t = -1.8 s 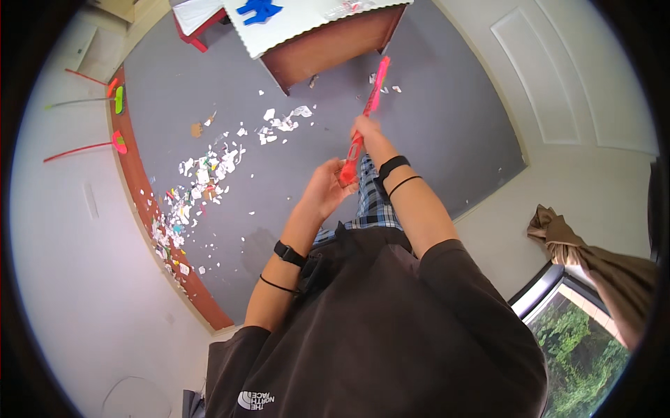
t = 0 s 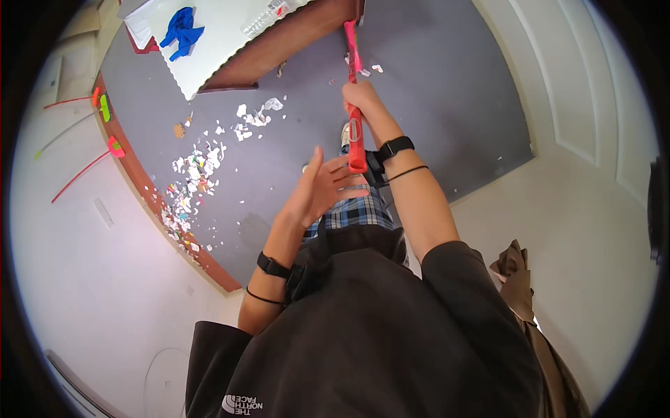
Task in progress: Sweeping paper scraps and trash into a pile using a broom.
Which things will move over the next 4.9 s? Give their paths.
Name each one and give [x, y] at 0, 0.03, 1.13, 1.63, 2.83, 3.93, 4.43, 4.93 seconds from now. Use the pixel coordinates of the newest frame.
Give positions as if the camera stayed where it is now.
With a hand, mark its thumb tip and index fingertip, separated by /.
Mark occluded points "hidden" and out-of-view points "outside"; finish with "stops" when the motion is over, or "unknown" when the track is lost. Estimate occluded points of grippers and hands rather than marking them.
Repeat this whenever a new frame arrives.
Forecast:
pink broom with red patterned handle: [353, 75] [355, 77] [228, 200] [244, 173] [216, 199] [199, 236] [174, 240] [149, 272]
pile of paper scraps and trash: [192, 186] [192, 186] [168, 210] [195, 182] [195, 182] [195, 182] [154, 246] [138, 268]
left hand: [330, 150]/[362, 159] [327, 144]/[363, 158] [250, 229]/[259, 235] [232, 234]/[238, 243] [214, 245]/[216, 252] [202, 265]/[204, 271] [175, 262]/[176, 265] [151, 281]/[151, 283]
right hand: [348, 92]/[345, 96] [351, 94]/[348, 99] [239, 213]/[246, 210] [255, 185]/[265, 177] [232, 212]/[241, 200] [208, 224]/[214, 224] [189, 239]/[192, 237] [160, 271]/[161, 271]

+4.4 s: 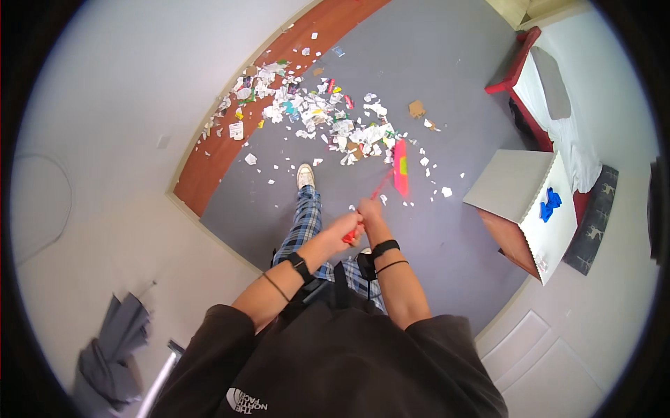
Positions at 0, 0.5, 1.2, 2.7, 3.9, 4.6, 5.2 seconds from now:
pink broom with red patterned handle: [378, 191] [267, 113] [397, 167] [233, 207] [184, 140] [335, 260] [225, 170]
pile of paper scraps and trash: [317, 115] [259, 72] [248, 99] [248, 99] [184, 110] [253, 152] [218, 158]
left hand: [364, 216]/[362, 222] [275, 141]/[279, 148] [380, 216]/[376, 228] [215, 235]/[212, 244] [173, 183]/[173, 193] [307, 280]/[302, 289] [212, 229]/[211, 245]
right hand: [361, 201]/[362, 202] [263, 135]/[260, 134] [380, 194]/[382, 188] [236, 222]/[237, 220] [183, 154]/[183, 152] [311, 255]/[324, 256] [211, 186]/[220, 178]

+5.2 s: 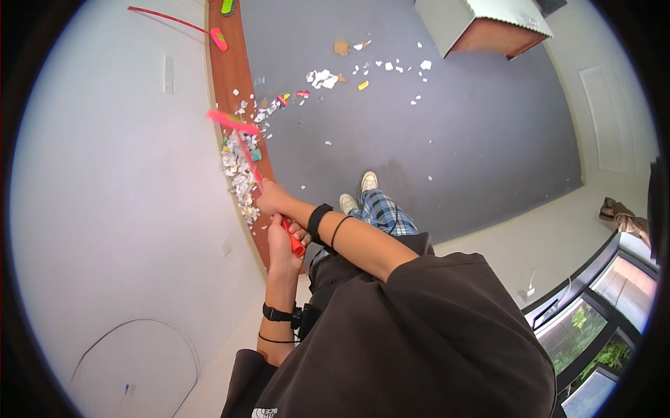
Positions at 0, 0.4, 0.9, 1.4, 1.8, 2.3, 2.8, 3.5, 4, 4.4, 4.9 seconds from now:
pink broom with red patterned handle: [254, 170] [373, 88] [412, 49] [298, 63] [357, 27] [278, 91] [224, 104] [250, 63] [286, 19] [352, 16] [260, 87]
pile of paper scraps and trash: [242, 167] [238, 160] [238, 160] [242, 150] [236, 149] stops
left hand: [280, 210]/[288, 218] [362, 125]/[370, 137] [408, 66]/[414, 71] [317, 72]/[333, 71] [364, 46]/[375, 48] [279, 109]/[287, 111] [238, 110]/[248, 107] [257, 63]/[262, 60] [291, 25]/[302, 25] [348, 22]/[353, 23] [268, 96]/[275, 92]
right hand: [262, 199]/[263, 190] [359, 119]/[374, 111] [401, 70]/[410, 68] [299, 90]/[300, 96] [353, 50]/[364, 46] [285, 118]/[291, 108] [241, 119]/[242, 114] [254, 86]/[259, 88] [289, 41]/[296, 37] [350, 38]/[361, 33] [265, 110]/[270, 109]

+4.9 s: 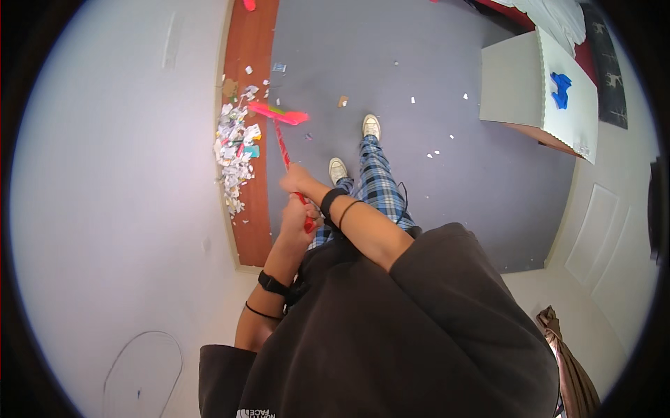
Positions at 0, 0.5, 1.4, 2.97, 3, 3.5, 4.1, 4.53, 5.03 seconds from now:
pink broom with red patterned handle: [286, 156] [318, 154] [302, 190] [227, 105] [219, 109] [263, 88] [223, 149] [223, 188] [245, 178]
left hand: [297, 192]/[306, 198] [312, 190]/[320, 200] [298, 230]/[306, 241] [229, 131]/[235, 138] [225, 131]/[232, 137] [254, 132]/[263, 147] [249, 182]/[258, 194] [228, 213]/[231, 221] [244, 227]/[247, 236]
right hand: [285, 179]/[290, 173] [310, 174]/[317, 166] [295, 207]/[303, 194] [233, 123]/[238, 121] [227, 125]/[230, 125] [270, 117]/[277, 108] [247, 167]/[247, 164] [240, 193]/[238, 192] [254, 193]/[255, 190]

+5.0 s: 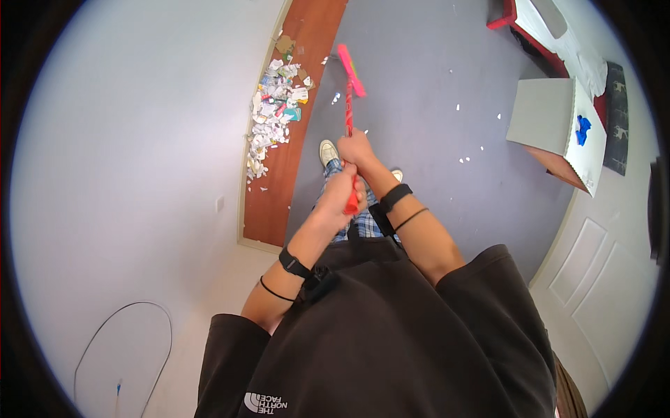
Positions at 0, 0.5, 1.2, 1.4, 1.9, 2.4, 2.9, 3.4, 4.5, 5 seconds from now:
pink broom with red patterned handle: [349, 118] [341, 114] [455, 158] [445, 156] [437, 141] [419, 127] [411, 123] [426, 116] [458, 93] [536, 128]
left hand: [350, 166]/[354, 177] [361, 174]/[365, 186] [449, 211]/[442, 221] [444, 211]/[440, 222] [445, 206]/[444, 216] [437, 193]/[435, 202] [420, 170]/[422, 177] [430, 176]/[429, 186] [483, 131]/[491, 141] [532, 154]/[535, 163]
right hand: [339, 141]/[337, 139] [345, 137]/[341, 133] [446, 169]/[449, 170] [440, 170]/[443, 172] [438, 159]/[441, 163] [422, 145]/[425, 144] [411, 129]/[412, 132] [424, 134]/[426, 133] [443, 115]/[435, 117] [517, 135]/[515, 135]

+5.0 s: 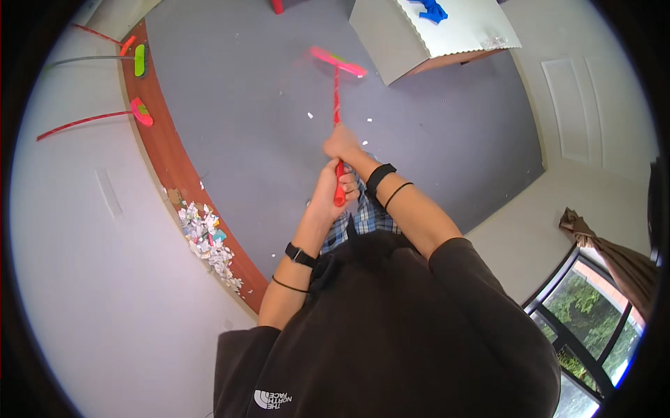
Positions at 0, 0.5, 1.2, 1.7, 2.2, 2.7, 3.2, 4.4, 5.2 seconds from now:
pink broom with red patterned handle: [337, 115] [382, 116] [381, 201] [393, 179] [377, 246] [412, 232] [281, 298] [247, 305] [286, 287]
left hand: [337, 165]/[344, 176] [403, 144]/[414, 151] [395, 235]/[406, 244] [400, 216]/[407, 227] [397, 282]/[406, 292] [413, 269]/[415, 278] [285, 330]/[286, 339] [267, 326]/[269, 332] [290, 326]/[295, 334]
right hand: [329, 141]/[337, 135] [378, 141]/[381, 138] [379, 223]/[378, 219] [386, 193]/[391, 187] [372, 261]/[370, 249] [405, 245]/[410, 235] [282, 307]/[289, 301] [255, 308]/[257, 310] [288, 297]/[295, 285]

